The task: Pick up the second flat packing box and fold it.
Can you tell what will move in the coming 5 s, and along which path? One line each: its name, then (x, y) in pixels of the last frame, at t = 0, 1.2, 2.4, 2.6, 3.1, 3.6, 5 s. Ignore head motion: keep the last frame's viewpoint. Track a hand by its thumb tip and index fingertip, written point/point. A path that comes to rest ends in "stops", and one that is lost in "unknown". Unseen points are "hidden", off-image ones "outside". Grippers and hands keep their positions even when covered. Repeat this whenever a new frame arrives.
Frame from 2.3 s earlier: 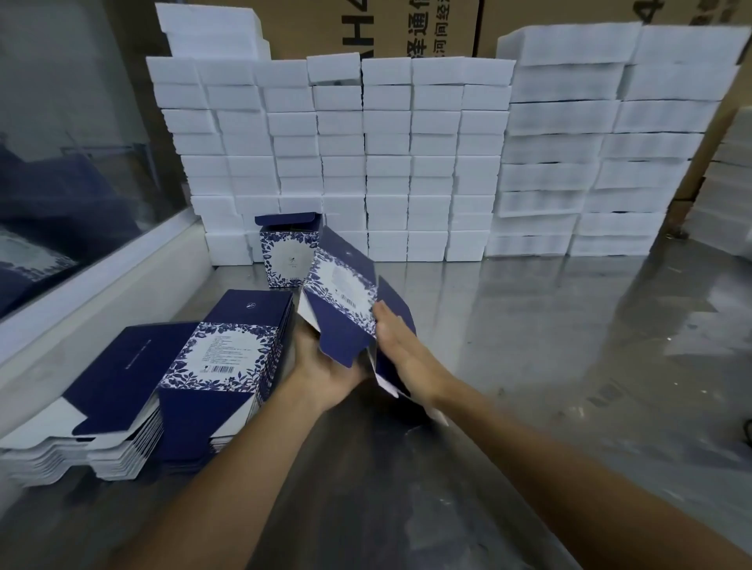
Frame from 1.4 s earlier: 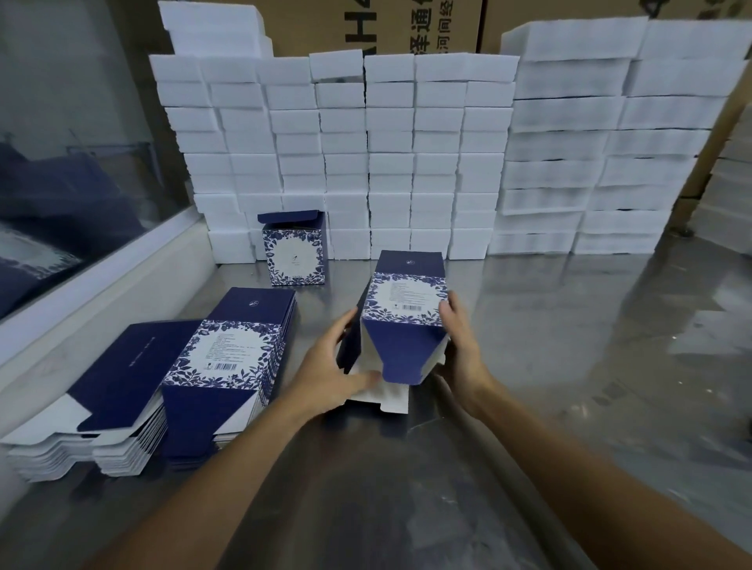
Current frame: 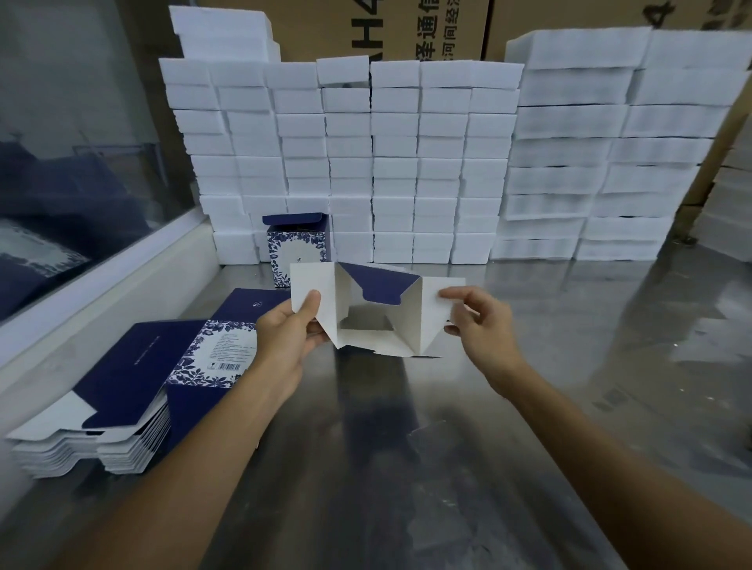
navy and white floral packing box: (376, 309) (378, 287) (374, 300) (377, 304) (378, 309) (381, 317) (380, 323)
left hand: (315, 296)/(321, 296) (349, 307)/(349, 332) (344, 324)/(338, 353) (345, 324)/(339, 352) (353, 325)/(337, 317) (365, 282)/(348, 268) (357, 274)/(352, 297)
right hand: (456, 306)/(441, 296) (393, 316)/(398, 347) (424, 319)/(409, 347) (426, 330)/(411, 352) (445, 277)/(424, 271) (417, 300)/(418, 290) (416, 342)/(416, 310)

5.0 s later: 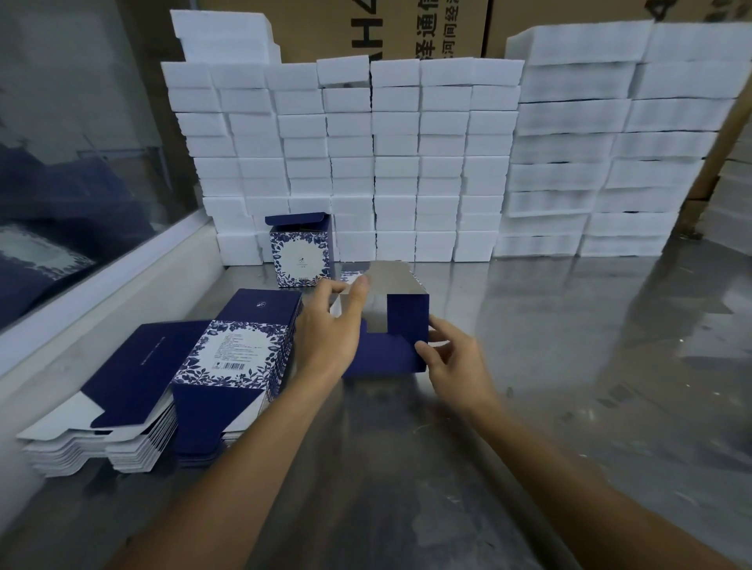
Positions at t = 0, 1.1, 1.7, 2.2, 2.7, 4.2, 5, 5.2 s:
navy and white floral packing box: (383, 322) (378, 311) (379, 312) (381, 312) (370, 314) (373, 308) (372, 314) (382, 316)
left hand: (360, 274)/(355, 297) (349, 314)/(346, 311) (347, 336)/(337, 352) (349, 346)/(340, 354) (344, 330)/(329, 292) (357, 335)/(339, 328) (371, 342)/(336, 328) (374, 339)/(338, 334)
right hand: (419, 341)/(419, 309) (401, 293)/(408, 314) (402, 295)/(406, 311) (403, 339)/(417, 289) (389, 319)/(397, 298) (383, 312)/(386, 299) (388, 351)/(407, 298) (394, 340)/(414, 304)

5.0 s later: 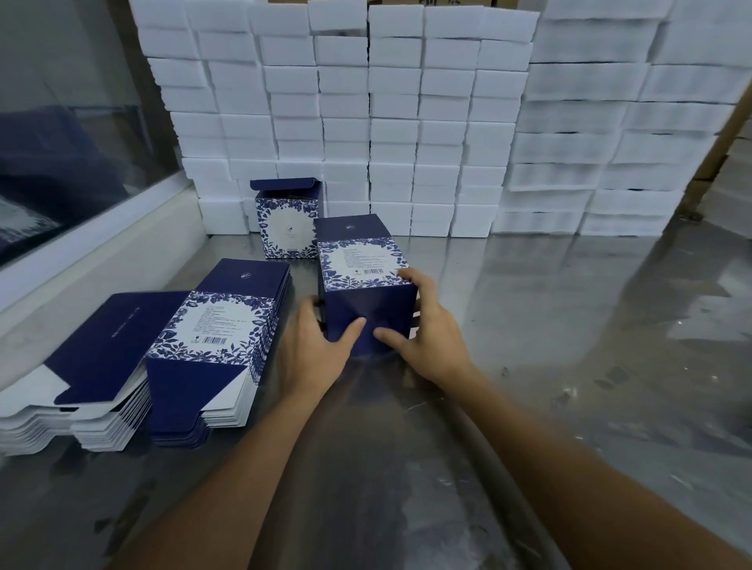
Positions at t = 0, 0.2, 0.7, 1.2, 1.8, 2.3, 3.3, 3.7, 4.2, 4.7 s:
navy and white floral packing box: (364, 288) (374, 290) (374, 263) (387, 296) (386, 301) (387, 297) (387, 298) (392, 309) (401, 303) (387, 310)
left hand: (362, 318)/(325, 302) (365, 315)/(327, 309) (374, 323)/(350, 299) (371, 332)/(314, 280) (372, 350)/(343, 314) (378, 357)/(335, 283) (397, 361)/(333, 281) (396, 346)/(351, 268) (352, 298)/(350, 305) (331, 305)/(331, 340)
right hand: (380, 328)/(402, 272) (387, 316)/(409, 279) (392, 311)/(407, 303) (430, 310)/(427, 339) (434, 284)/(411, 299) (447, 287)/(432, 327) (419, 304)/(406, 344) (435, 287)/(428, 281) (445, 289)/(454, 283) (406, 310)/(432, 276)

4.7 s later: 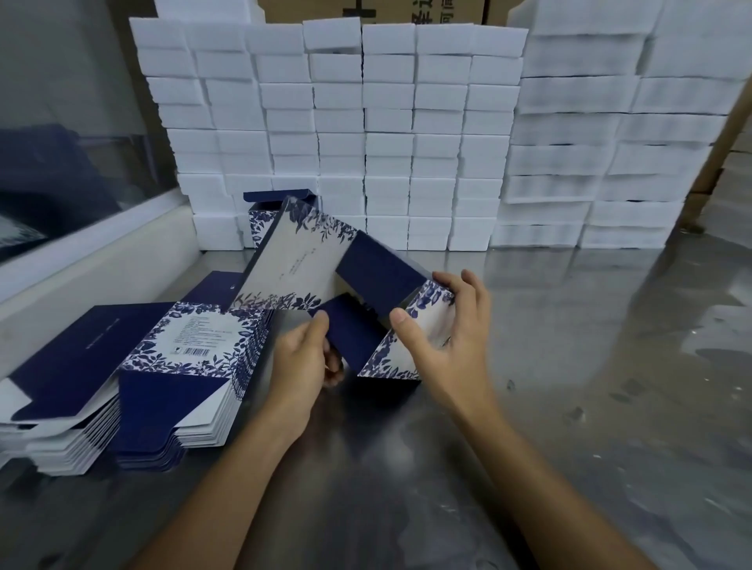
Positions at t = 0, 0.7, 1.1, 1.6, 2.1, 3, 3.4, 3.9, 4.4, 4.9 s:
navy and white floral packing box: (382, 315) (390, 310) (387, 329) (385, 328) (390, 336) (391, 321) (384, 321) (384, 321) (362, 310) (367, 318)
left hand: (323, 313)/(322, 349) (364, 325)/(341, 352) (306, 299)/(340, 304) (342, 315)/(317, 284) (331, 306)/(334, 291) (351, 309)/(351, 290) (354, 311)/(347, 286) (362, 319)/(344, 283) (342, 325)/(306, 280) (318, 306)/(321, 302)
right hand: (400, 312)/(429, 277) (403, 307)/(441, 275) (453, 286)/(439, 302) (436, 303)/(445, 292) (440, 293)/(438, 288) (372, 312)/(365, 299) (407, 306)/(403, 294) (418, 306)/(421, 288) (402, 323)/(454, 275) (415, 321)/(430, 302)

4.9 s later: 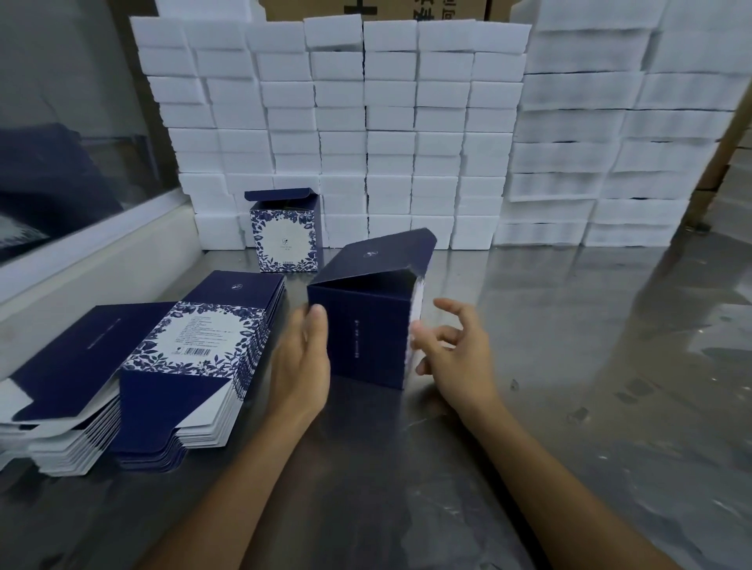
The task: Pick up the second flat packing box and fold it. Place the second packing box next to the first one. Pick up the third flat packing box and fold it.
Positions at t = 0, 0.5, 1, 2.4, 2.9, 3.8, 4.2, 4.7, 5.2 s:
navy and white floral packing box: (368, 317) (373, 335) (377, 331) (381, 324) (366, 281) (330, 230) stops
navy and white floral packing box: (150, 344) (150, 344) (150, 344) (150, 344) (150, 344) (150, 344) (150, 352) (148, 336) (131, 343)
left hand: (318, 305)/(321, 301) (298, 296)/(287, 273) (341, 305)/(342, 287) (340, 310)/(344, 286) (277, 313)/(264, 307) (257, 331)/(226, 323) (254, 327)/(220, 319) (227, 315)/(236, 301) (225, 336)/(216, 280)
right hand: (416, 321)/(432, 301) (383, 337)/(451, 259) (403, 304)/(410, 288) (431, 314)/(416, 299) (362, 300)/(356, 258) (308, 314)/(311, 299) (349, 349)/(345, 354) (349, 311)/(333, 311) (352, 316)/(338, 321)

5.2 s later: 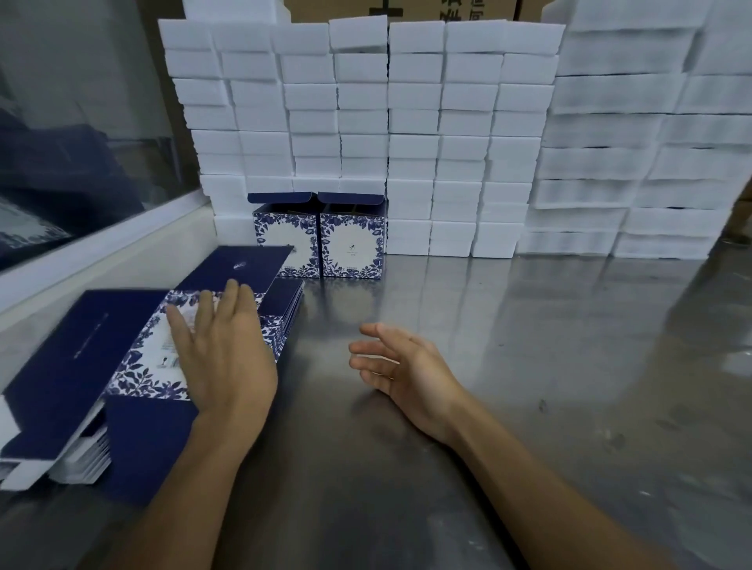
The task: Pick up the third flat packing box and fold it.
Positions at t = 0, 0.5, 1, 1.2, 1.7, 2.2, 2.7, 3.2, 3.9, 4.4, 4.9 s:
navy and white floral packing box: (147, 350) (305, 313) (394, 341) (383, 340) (416, 300) (408, 317) (410, 337) (403, 327) (402, 321) (412, 318) (394, 303)
left hand: (241, 343)/(234, 284) (364, 366)/(398, 333) (323, 321)/(296, 291) (303, 332)/(293, 310) (343, 303)/(381, 299) (327, 301)/(376, 304) (344, 351)/(332, 319) (368, 342)/(368, 346) (321, 303)/(333, 309) (373, 329)/(356, 357) (379, 350)/(390, 376)
right hand: (373, 326)/(357, 331) (400, 317)/(372, 315) (467, 299)/(442, 308) (478, 308)/(447, 299) (461, 284)/(439, 264) (450, 288)/(428, 269) (489, 308)/(462, 313) (403, 352)/(445, 280) (492, 318)/(467, 312) (445, 329)/(444, 328) (437, 325)/(449, 342)

